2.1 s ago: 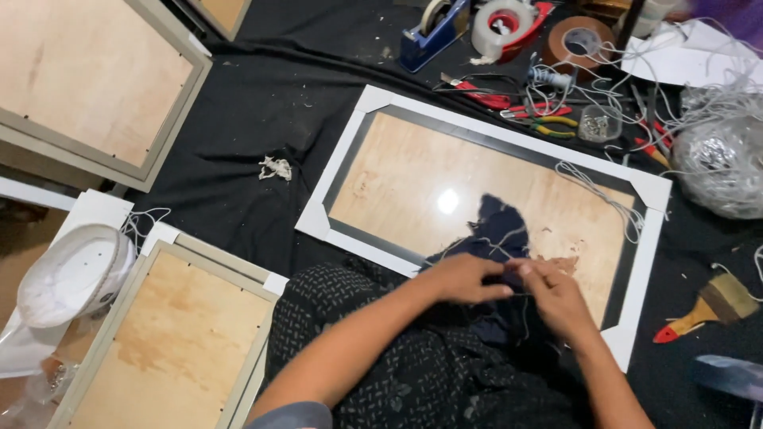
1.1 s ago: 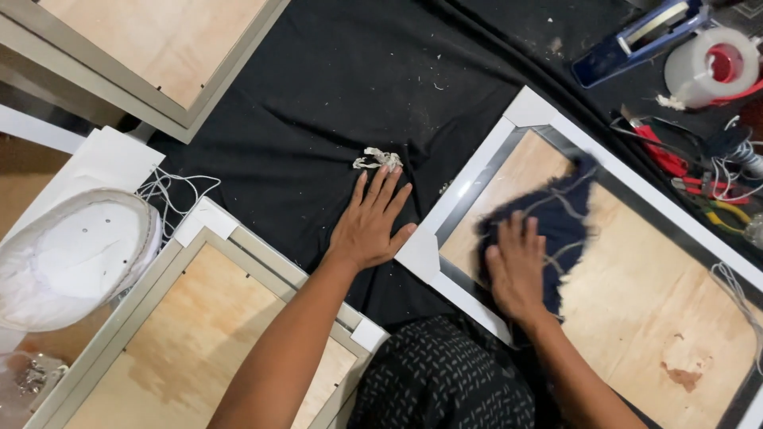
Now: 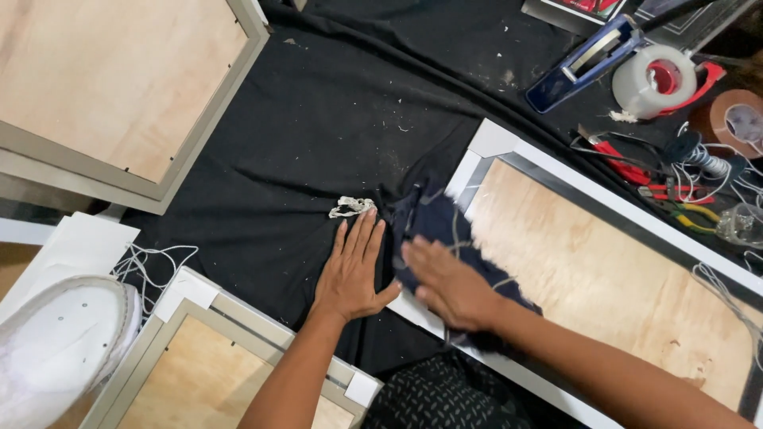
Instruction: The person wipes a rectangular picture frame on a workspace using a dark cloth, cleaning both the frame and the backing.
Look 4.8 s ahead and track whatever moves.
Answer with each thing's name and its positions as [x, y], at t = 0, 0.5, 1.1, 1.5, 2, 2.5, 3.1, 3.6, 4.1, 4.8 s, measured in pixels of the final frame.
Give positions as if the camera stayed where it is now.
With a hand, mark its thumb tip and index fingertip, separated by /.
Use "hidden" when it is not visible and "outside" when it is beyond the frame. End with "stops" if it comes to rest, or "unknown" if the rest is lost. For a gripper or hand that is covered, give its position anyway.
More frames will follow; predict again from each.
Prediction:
dark navy checked cloth: [451, 256] [448, 268] [484, 224] [477, 211] [477, 206] [572, 237] [534, 211] [635, 277] [702, 376] [660, 282]
left hand: [400, 282]/[384, 222] [403, 293]/[389, 225] [408, 292]/[394, 229] [406, 292]/[393, 229] [405, 287]/[395, 226] [397, 285]/[390, 227] [400, 288]/[390, 227] [390, 284]/[374, 221] [500, 298]/[518, 253] [679, 305]/[649, 260]
right hand: [420, 288]/[407, 253] [426, 302]/[412, 266] [440, 234]/[434, 201] [449, 172]/[460, 135] [464, 164]/[482, 133] [574, 220]/[601, 196] [508, 186]/[536, 172] [625, 267]/[658, 247] [711, 414]/[697, 375] outside

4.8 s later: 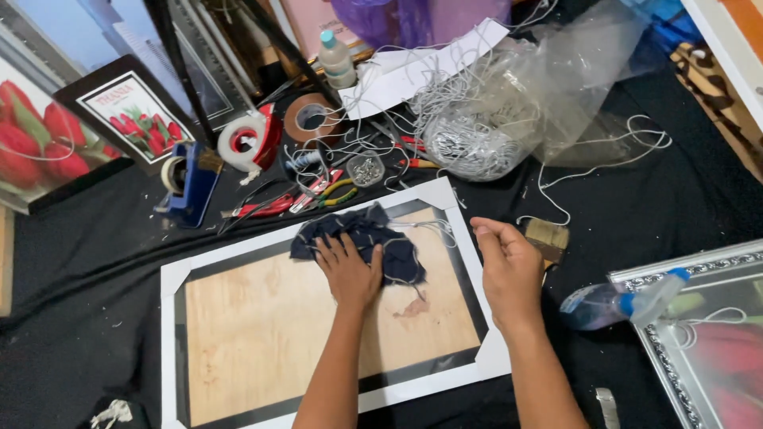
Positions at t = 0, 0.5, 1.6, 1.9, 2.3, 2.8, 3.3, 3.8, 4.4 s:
dark navy checked cloth: [360, 245] [375, 232] [437, 228] [439, 309] [442, 338] [365, 365] [343, 376] [353, 386] [320, 409]
left hand: [381, 249]/[345, 236] [394, 240]/[362, 222] [460, 269]/[453, 232] [448, 356]/[453, 327] [436, 380]/[434, 343] [423, 382]/[387, 344] [374, 399]/[364, 366] [366, 418]/[352, 373] outside
right hand: [483, 230]/[475, 218] [525, 219]/[510, 210] [566, 216]/[552, 209] [582, 224]/[566, 216] [576, 236]/[559, 222] [542, 235]/[527, 223] [541, 230]/[525, 222] [482, 239]/[475, 236] [456, 332]/[450, 334]

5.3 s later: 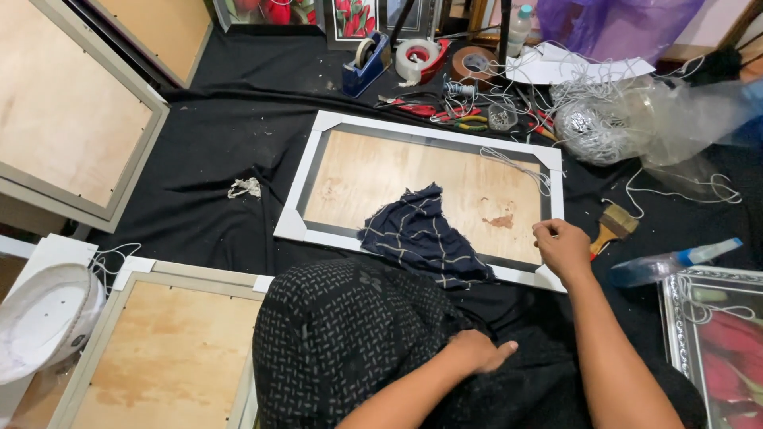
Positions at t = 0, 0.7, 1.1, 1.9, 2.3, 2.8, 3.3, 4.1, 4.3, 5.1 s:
dark navy checked cloth: [422, 238] [415, 237] [411, 242] [388, 149] [331, 165] [416, 193] [511, 229] [516, 217] [491, 214] [418, 201]
left hand: [519, 344]/[482, 348] [421, 190]/[410, 201] [255, 140]/[251, 154] [229, 162]/[237, 168] [233, 163]/[240, 168] [266, 148]/[269, 156] [311, 172]/[289, 193] [383, 174]/[358, 166] [392, 171]/[364, 165] [391, 182]/[364, 173]
right hand: [539, 228]/[533, 233] [448, 246]/[443, 234] [370, 249]/[386, 233] [363, 152]/[372, 134] [314, 170]/[307, 151] [404, 213]/[406, 190] [485, 239]/[506, 220] [504, 218]/[525, 204] [448, 218]/[468, 210] [409, 210]/[410, 190]

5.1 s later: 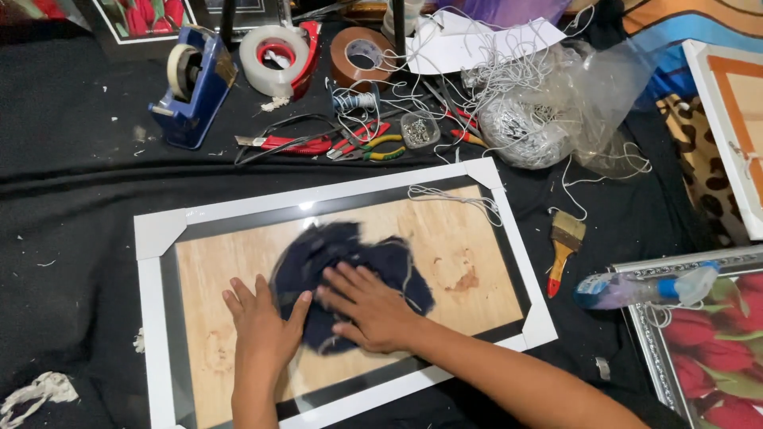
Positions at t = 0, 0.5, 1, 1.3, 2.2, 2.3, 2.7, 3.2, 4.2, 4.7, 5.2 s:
dark navy checked cloth: [346, 284] [451, 186] [330, 227] [342, 211] [192, 227] [181, 267] [206, 355] [501, 288] [301, 379] [262, 354] [212, 378]
left hand: [306, 293]/[256, 279] [306, 295]/[255, 277] [224, 283]/[146, 280] outside outside outside outside outside outside outside outside
right hand: [343, 317]/[335, 284] [467, 200]/[488, 176] [328, 244]/[322, 215] [313, 230]/[324, 203] [177, 259]/[171, 223] [180, 326]/[166, 292] [219, 410]/[204, 379] [465, 338]/[488, 311] [313, 408]/[288, 389] [284, 321]/[270, 306] outside

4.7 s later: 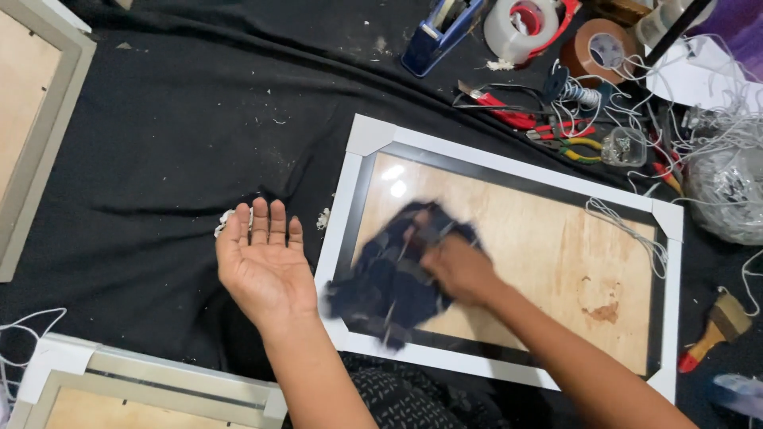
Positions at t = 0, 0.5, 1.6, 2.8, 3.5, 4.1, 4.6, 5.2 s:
dark navy checked cloth: [399, 274] [371, 271] [373, 163] [560, 351] [655, 332] [627, 345] [642, 259] [532, 319]
left hand: [230, 219]/[243, 210] [201, 242]/[213, 232] [226, 226]/[244, 218] [573, 377]/[575, 331] [665, 323]/[690, 286] [622, 361]/[656, 345] [652, 274]/[673, 250] [537, 332]/[531, 295]
right hand: [432, 255]/[420, 237] [348, 339]/[320, 314] [377, 174]/[379, 137] [633, 342]/[613, 321] [723, 326]/[700, 295] outside/[742, 292] outside/[747, 287] outside

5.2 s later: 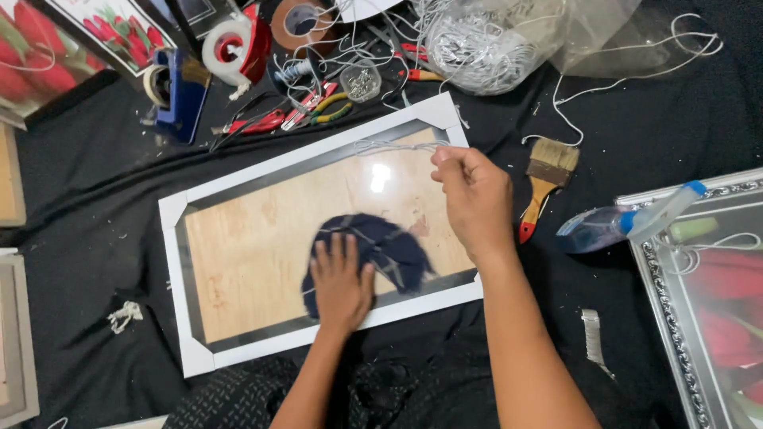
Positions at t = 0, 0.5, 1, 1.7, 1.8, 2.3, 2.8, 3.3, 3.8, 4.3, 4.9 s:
dark navy checked cloth: [364, 260] [429, 284] [441, 276] [327, 283] [372, 258] [317, 302] [338, 268] [324, 290] [340, 272] [340, 281] [366, 269]
left hand: [372, 269]/[354, 241] [429, 315]/[414, 277] [467, 307]/[451, 274] [376, 282]/[344, 265] [404, 289]/[388, 258] [303, 278]/[319, 272] [295, 265]/[296, 272] [283, 280]/[288, 282] [344, 275]/[334, 252] [354, 320]/[358, 266] [252, 277]/[231, 243]
right hand: [442, 157]/[434, 155] [461, 139]/[448, 147] [456, 143]/[441, 153] [445, 145]/[431, 154] [452, 144]/[437, 154] [333, 319]/[338, 275] [353, 262]/[370, 236] [377, 264]/[393, 279] [376, 246]/[376, 241] [399, 232]/[404, 239] [365, 288]/[366, 246]

